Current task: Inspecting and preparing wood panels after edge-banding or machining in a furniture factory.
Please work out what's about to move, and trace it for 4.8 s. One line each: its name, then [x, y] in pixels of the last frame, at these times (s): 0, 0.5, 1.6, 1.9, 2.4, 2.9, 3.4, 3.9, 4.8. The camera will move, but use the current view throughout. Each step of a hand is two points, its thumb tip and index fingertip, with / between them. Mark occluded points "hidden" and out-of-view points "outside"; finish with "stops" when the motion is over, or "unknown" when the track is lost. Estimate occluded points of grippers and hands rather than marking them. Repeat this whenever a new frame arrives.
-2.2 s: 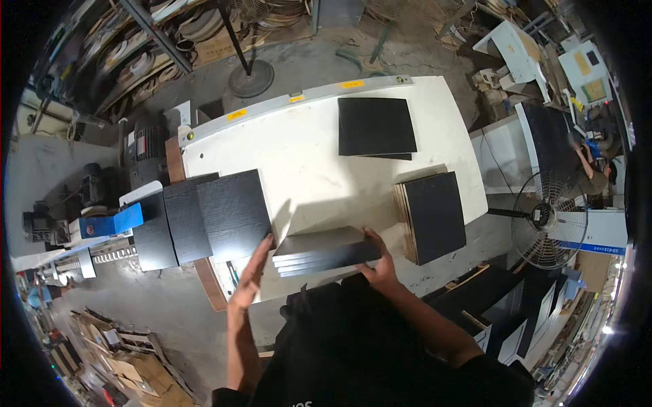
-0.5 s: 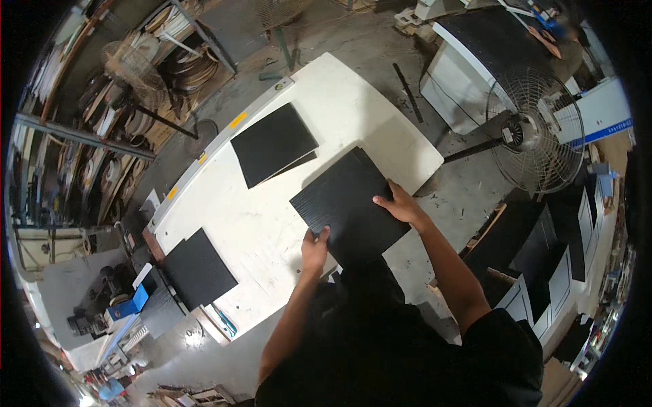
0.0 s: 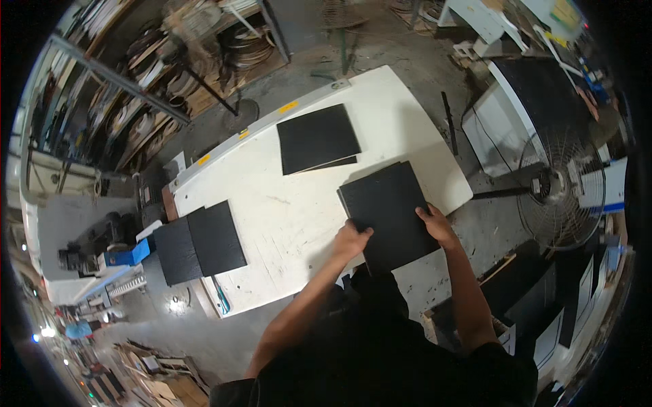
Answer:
bundle of black wood-grain panels: [217, 238] [217, 238] [221, 236] [225, 232] [215, 239] [211, 237] [216, 238] [221, 233] [201, 244]
left hand: [368, 228]/[354, 225] [400, 243]/[385, 241] [180, 255]/[178, 260] [168, 263]/[173, 263] [211, 253]/[200, 252] [209, 244]/[193, 247] [192, 252]/[180, 249] [176, 252]/[168, 259] [184, 256]/[182, 255]
right hand: [416, 206]/[419, 203] [437, 223]/[442, 220] [242, 243]/[264, 226] [246, 238]/[271, 224] [236, 243]/[258, 225] [236, 243]/[255, 227] [239, 240]/[262, 226] [243, 238]/[263, 220] [237, 239]/[264, 222]

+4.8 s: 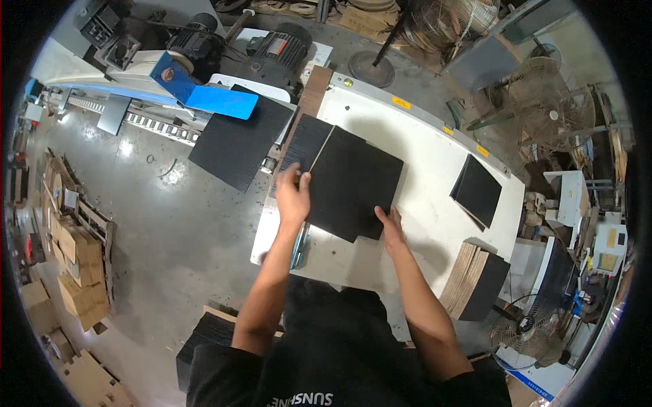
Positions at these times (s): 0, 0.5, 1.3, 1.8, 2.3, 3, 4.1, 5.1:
bundle of black wood-grain panels: [351, 185] [336, 181] [337, 179] [346, 184] [382, 208] [404, 261] [409, 245] [419, 249]
left hand: [301, 173]/[292, 164] [255, 178]/[258, 180] [304, 170]/[281, 158] [328, 164]/[303, 165] [363, 229]/[358, 204] [379, 268]/[379, 233] [371, 246]/[358, 236] [362, 237]/[362, 209]
right hand: [376, 207]/[392, 206] [372, 210]/[388, 202] [360, 212]/[385, 201] [363, 209]/[382, 196] [400, 231]/[401, 218] [423, 279]/[440, 254] [436, 282]/[447, 246] [442, 281]/[439, 258]

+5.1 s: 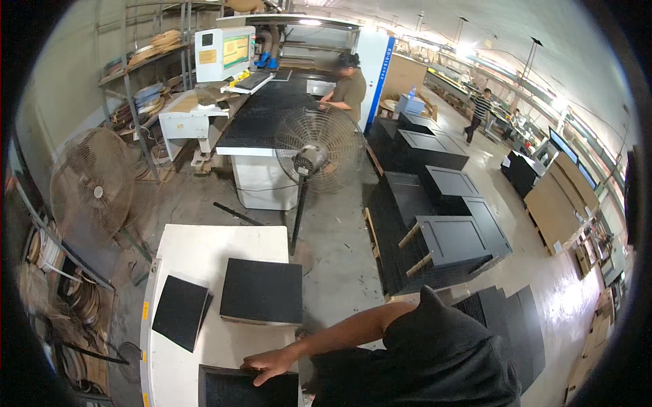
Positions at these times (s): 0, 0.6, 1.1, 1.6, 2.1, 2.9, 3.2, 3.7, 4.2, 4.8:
bundle of black wood-grain panels: [248, 390] [253, 339] [256, 318] [258, 309] [260, 303] [260, 296] [262, 296] [253, 306] [257, 300] [257, 298]
left hand: outside [263, 377]/[254, 373] [254, 353]/[249, 356] [247, 337]/[243, 342] [250, 324]/[246, 335] [270, 318]/[274, 323] [225, 319]/[205, 332] [220, 274]/[199, 288] [211, 281]/[193, 292] [266, 326]/[268, 328]
right hand: [259, 386]/[245, 375] [256, 309]/[260, 304] [261, 288]/[258, 272] [260, 281]/[255, 261] [261, 275]/[256, 264] [283, 278]/[288, 275] [297, 257]/[296, 274] [276, 278]/[295, 291] [288, 275]/[301, 265] [288, 276]/[286, 274]

